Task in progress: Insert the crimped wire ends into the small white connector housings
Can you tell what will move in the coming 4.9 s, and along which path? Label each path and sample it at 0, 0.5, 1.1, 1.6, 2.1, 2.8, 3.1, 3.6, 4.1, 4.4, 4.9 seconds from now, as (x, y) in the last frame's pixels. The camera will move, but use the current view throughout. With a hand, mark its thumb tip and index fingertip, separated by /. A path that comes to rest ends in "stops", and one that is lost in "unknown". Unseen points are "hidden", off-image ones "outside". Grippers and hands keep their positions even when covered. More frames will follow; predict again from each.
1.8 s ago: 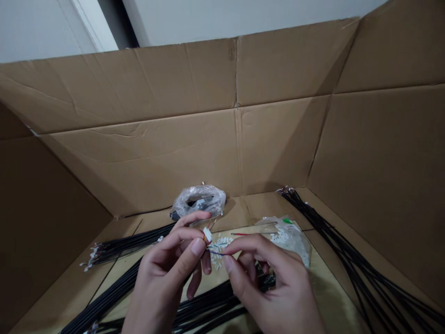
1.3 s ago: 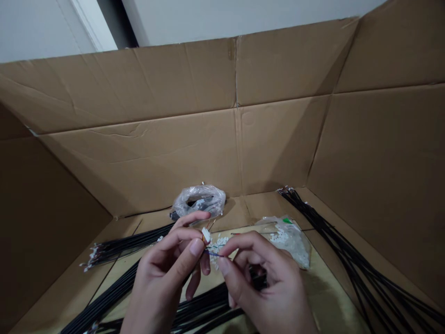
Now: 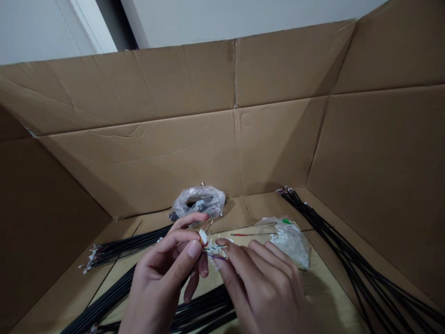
right hand: (223, 254)/(217, 254) (218, 258)/(214, 262) (219, 257)/(209, 276) (222, 254)/(211, 272) (227, 250)/(212, 262) (218, 255)/(210, 255) (215, 256)/(211, 259) (218, 258)/(207, 277) (213, 256)/(208, 282) (218, 253)/(212, 282) (220, 251)/(211, 278)

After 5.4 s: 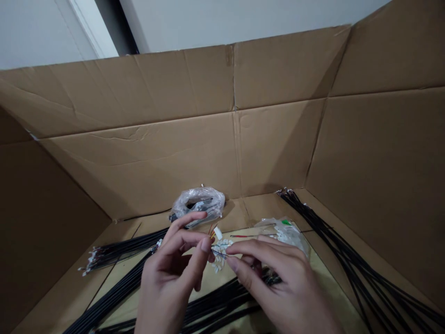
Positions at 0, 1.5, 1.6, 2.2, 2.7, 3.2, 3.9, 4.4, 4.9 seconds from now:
black cable with colored wires and white connector: (212, 246) (210, 250) (211, 250) (207, 249) (207, 250) (208, 252) (215, 251) (219, 252) (218, 249)
left hand: (209, 233)/(212, 254) (207, 238)/(210, 258) (209, 238)/(211, 258) (202, 236)/(209, 256) (203, 238)/(207, 254) (215, 246)/(209, 258) (226, 247)/(217, 251) (217, 248)/(219, 267) (217, 250)/(226, 259)
right hand: (226, 254)/(219, 258) (228, 252)/(221, 272) (228, 251)/(221, 271) (233, 253)/(224, 273) (221, 262)/(213, 281) (233, 252)/(227, 283) (248, 259)/(236, 271) (246, 246)/(230, 264) (242, 247)/(229, 262)

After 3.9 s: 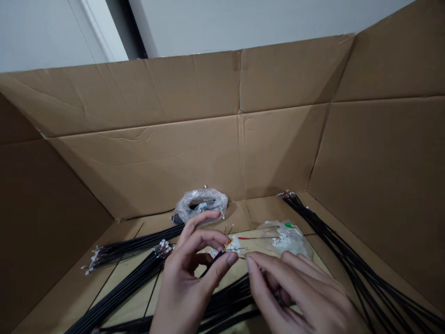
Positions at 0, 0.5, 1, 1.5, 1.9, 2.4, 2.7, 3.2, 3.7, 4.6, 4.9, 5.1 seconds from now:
black cable with colored wires and white connector: (224, 250) (229, 252) (228, 248) (231, 255) (234, 261) (234, 262) (233, 262) stops
left hand: (234, 247)/(226, 251) (226, 248)/(229, 266) (226, 250)/(236, 258) (225, 257)/(239, 271) (226, 264)/(242, 272) (220, 266)/(233, 271) (219, 264)/(231, 271) (218, 267)/(231, 272) (216, 268)/(229, 272) (214, 261)/(229, 266) stops
right hand: (257, 259)/(245, 271) (255, 246)/(240, 263) (252, 247)/(239, 262) (240, 247)/(233, 256) (241, 246)/(240, 261) (240, 247)/(251, 266) (242, 246)/(251, 264) (241, 249)/(253, 268) (241, 250)/(253, 273) (239, 248)/(250, 274) (236, 247)/(244, 271) (238, 256)/(247, 279)

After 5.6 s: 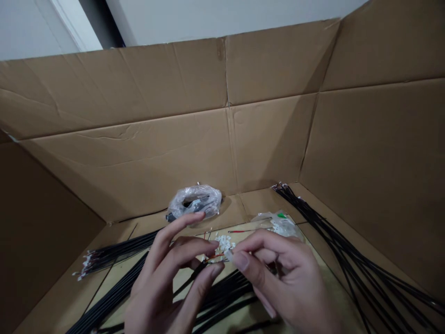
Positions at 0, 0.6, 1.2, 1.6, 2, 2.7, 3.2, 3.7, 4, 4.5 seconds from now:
black cable with colored wires and white connector: (211, 261) (218, 252) (219, 250) (207, 244) (209, 246) (191, 242) (204, 246) (208, 245) (214, 239) (213, 238)
left hand: (207, 254)/(216, 255) (214, 251)/(227, 258) (215, 248)/(223, 268) (201, 232)/(202, 260) (204, 235)/(204, 263) (195, 229)/(193, 238) (194, 230)/(199, 234) (200, 241)/(204, 263) (205, 241)/(220, 246) (213, 244)/(223, 253)
right hand: (225, 250)/(233, 272) (229, 244)/(226, 255) (225, 243)/(225, 255) (218, 238)/(218, 242) (218, 236)/(219, 250) (212, 234)/(217, 249) (224, 236)/(222, 249) (228, 237)/(225, 252) (230, 238)/(224, 250) (230, 233)/(225, 246)

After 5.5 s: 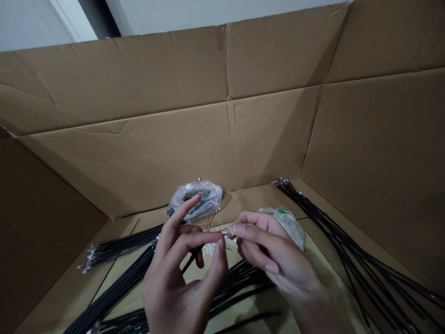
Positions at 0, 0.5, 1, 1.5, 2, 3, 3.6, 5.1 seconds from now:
black cable with colored wires and white connector: (217, 235) (217, 235) (217, 235) (217, 236) (226, 237) (227, 244) (227, 244) (240, 239)
left hand: (229, 236)/(222, 237) (218, 235)/(221, 242) (216, 234)/(222, 236) (214, 235)/(223, 240) (222, 237)/(233, 240) (229, 243)/(237, 257) (227, 244)/(236, 252) (231, 248)/(233, 229)
right hand: (226, 224)/(233, 238) (226, 225)/(233, 238) (224, 225)/(228, 243) (225, 226)/(227, 243) (235, 232)/(237, 245) (232, 240)/(236, 257) (229, 240)/(234, 261) (253, 216)/(257, 237)

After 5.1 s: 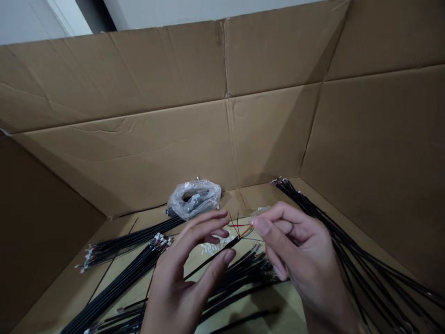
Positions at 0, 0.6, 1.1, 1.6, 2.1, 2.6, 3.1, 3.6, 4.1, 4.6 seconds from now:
black cable with colored wires and white connector: (238, 238) (238, 240) (227, 238) (214, 234) stops
left hand: (228, 247)/(231, 228) (239, 243)/(247, 239) (223, 239)/(225, 238) (207, 235)/(210, 233) (208, 232)/(210, 231) (207, 234)/(209, 233) (210, 233)/(210, 232) (210, 234)/(212, 233) (210, 234)/(213, 233) (208, 232)/(203, 226)
right hand: (251, 215)/(255, 236) (247, 220)/(247, 242) (259, 212)/(247, 228) (232, 234)/(232, 246) (234, 235)/(233, 250) (234, 233)/(231, 242) (234, 233)/(233, 243) (234, 235)/(235, 246) (238, 222)/(232, 222) (231, 229)/(229, 234)

